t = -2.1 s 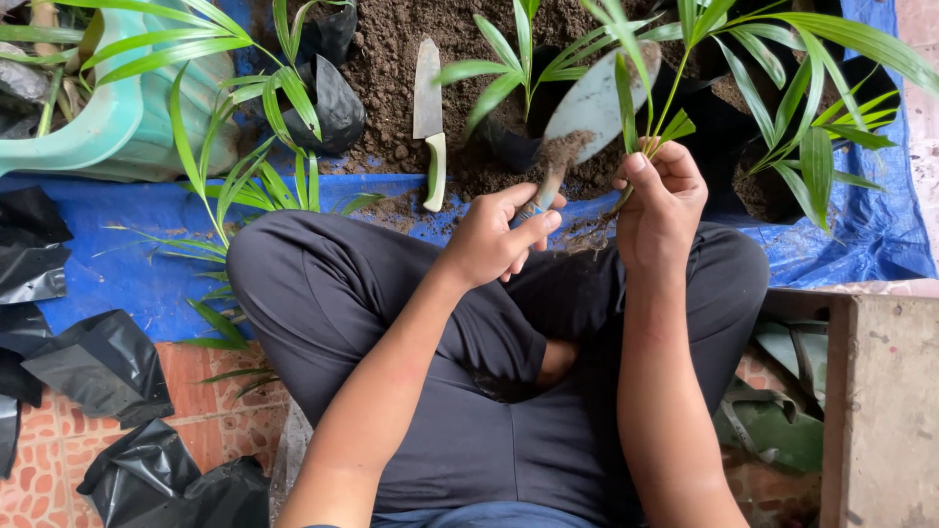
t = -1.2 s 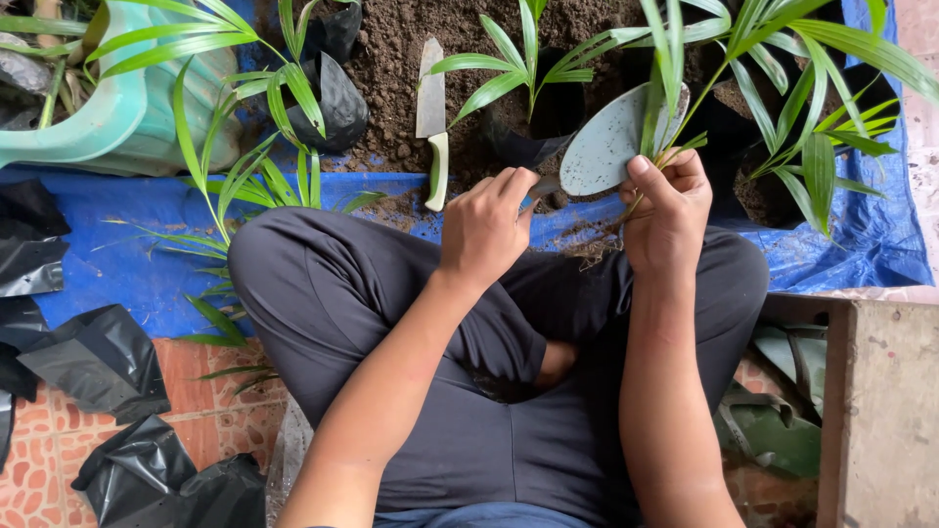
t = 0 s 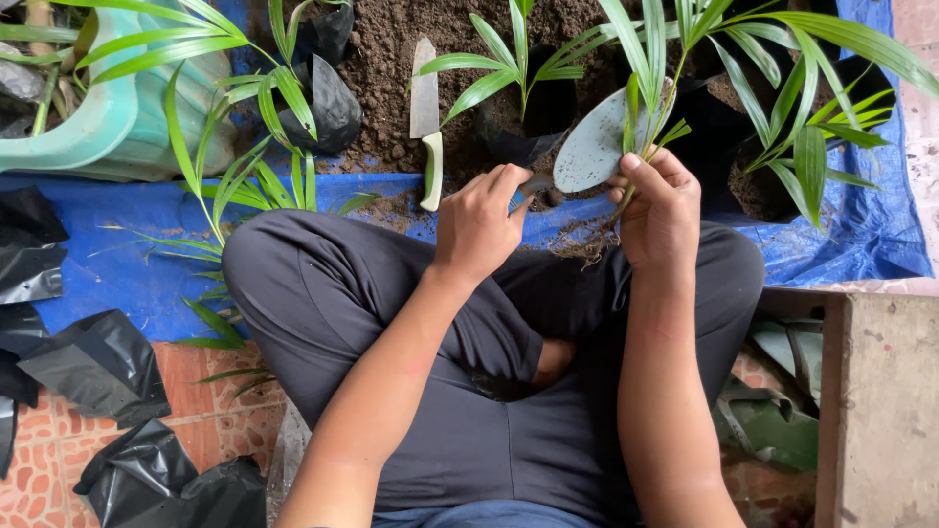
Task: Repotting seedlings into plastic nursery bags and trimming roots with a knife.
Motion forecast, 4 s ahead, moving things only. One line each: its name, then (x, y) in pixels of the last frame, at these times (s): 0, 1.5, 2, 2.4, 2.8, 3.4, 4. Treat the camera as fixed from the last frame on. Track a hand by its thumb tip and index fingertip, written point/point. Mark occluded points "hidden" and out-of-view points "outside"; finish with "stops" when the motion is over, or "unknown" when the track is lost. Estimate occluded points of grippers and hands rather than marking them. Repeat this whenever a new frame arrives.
garden trowel with blue handle: (593, 153) (613, 145) (611, 147) (607, 145) (606, 144) (595, 156) (615, 154)
knife with pale handle: (427, 123) (489, 132) (602, 211) (602, 209) (599, 212) (603, 196) (611, 211)
bare-root palm seedling: (656, 125) (693, 126) (691, 131) (690, 129) (690, 130) (680, 133) (705, 136)
left hand: (532, 196)/(528, 181) (484, 195)/(487, 190) (558, 279)/(570, 237) (559, 279)/(570, 235) (558, 278)/(570, 232) (569, 254)/(583, 207) (568, 278)/(581, 232)
right hand: (632, 159)/(634, 153) (659, 157)/(667, 157) (655, 159)/(665, 162) (649, 163)/(658, 167) (649, 164)/(661, 170) (632, 171)/(647, 176) (657, 166)/(669, 172)

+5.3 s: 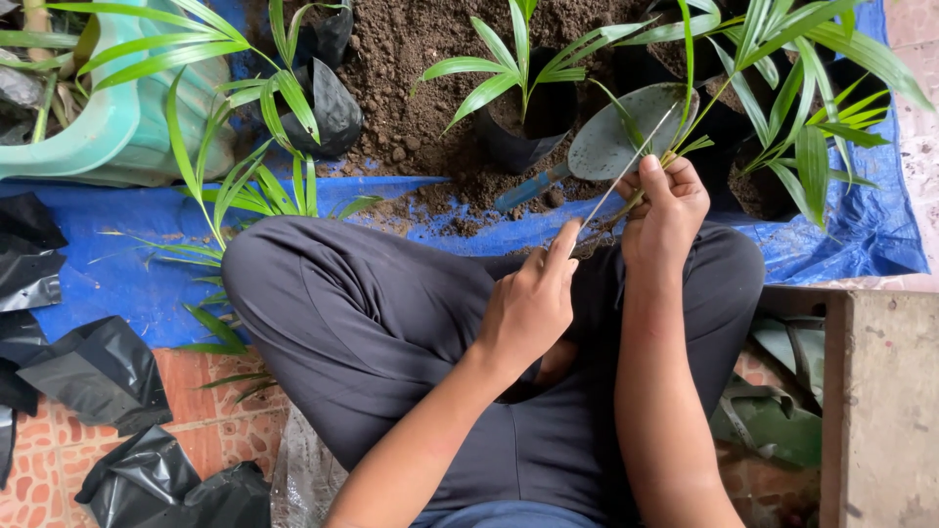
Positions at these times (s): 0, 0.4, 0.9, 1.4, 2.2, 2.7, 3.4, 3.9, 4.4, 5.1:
garden trowel with blue handle: (605, 145) (609, 149) (608, 153) (614, 151) (609, 150) (612, 147) (605, 149) (607, 146) (599, 149) (564, 150)
knife with pale handle: (613, 186) (612, 200) (624, 195) (612, 216) (592, 180) (396, 95) (420, 118) stops
bare-root palm seedling: (695, 125) (697, 131) (699, 139) (705, 140) (700, 130) (706, 128) (692, 129) (695, 125) (684, 127) (610, 139)
short green leaf piece: (624, 114) (631, 115) (638, 117) (642, 119) (589, 178) (588, 172) (567, 173) hidden hidden hidden
left hand: (570, 263)/(581, 215) (572, 272)/(581, 227) (574, 264)/(593, 216) (561, 282)/(584, 232) (553, 248)/(556, 220) (420, 143)/(396, 101) (526, 162)/(538, 165) outside (593, 168)/(539, 111) (590, 159)/(558, 136)
right hand: (654, 160)/(657, 164) (653, 163)/(658, 167) (650, 165)/(660, 171) (658, 163)/(666, 171) (654, 164)/(659, 169) (661, 162)/(664, 167) (653, 162)/(656, 166) (653, 159)/(655, 161) (637, 169)/(643, 170) (605, 178)/(605, 156)

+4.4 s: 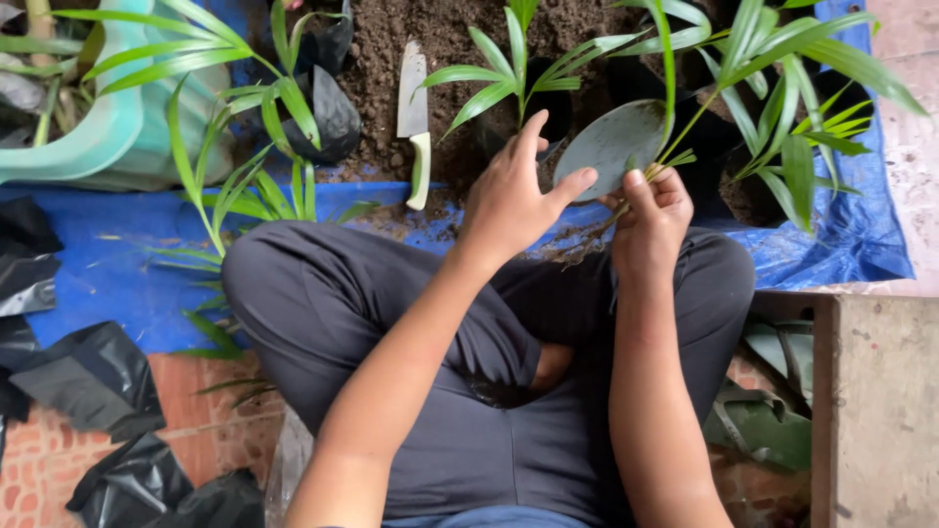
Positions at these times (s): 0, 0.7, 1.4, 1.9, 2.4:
garden trowel with blue handle: (597, 154) (562, 156) (558, 157) (559, 156) (566, 176)
bare-root palm seedling: (682, 133) (608, 145) (605, 143) (608, 143) (621, 139)
left hand: (589, 174)/(537, 117) (587, 165)/(556, 141) (582, 167)/(551, 149) (573, 156)/(541, 143) (424, 154)/(407, 150)
right hand: (636, 175)/(641, 176) (603, 184)/(603, 162) (593, 185)/(604, 158) (601, 180)/(607, 162) (614, 176)/(611, 154)

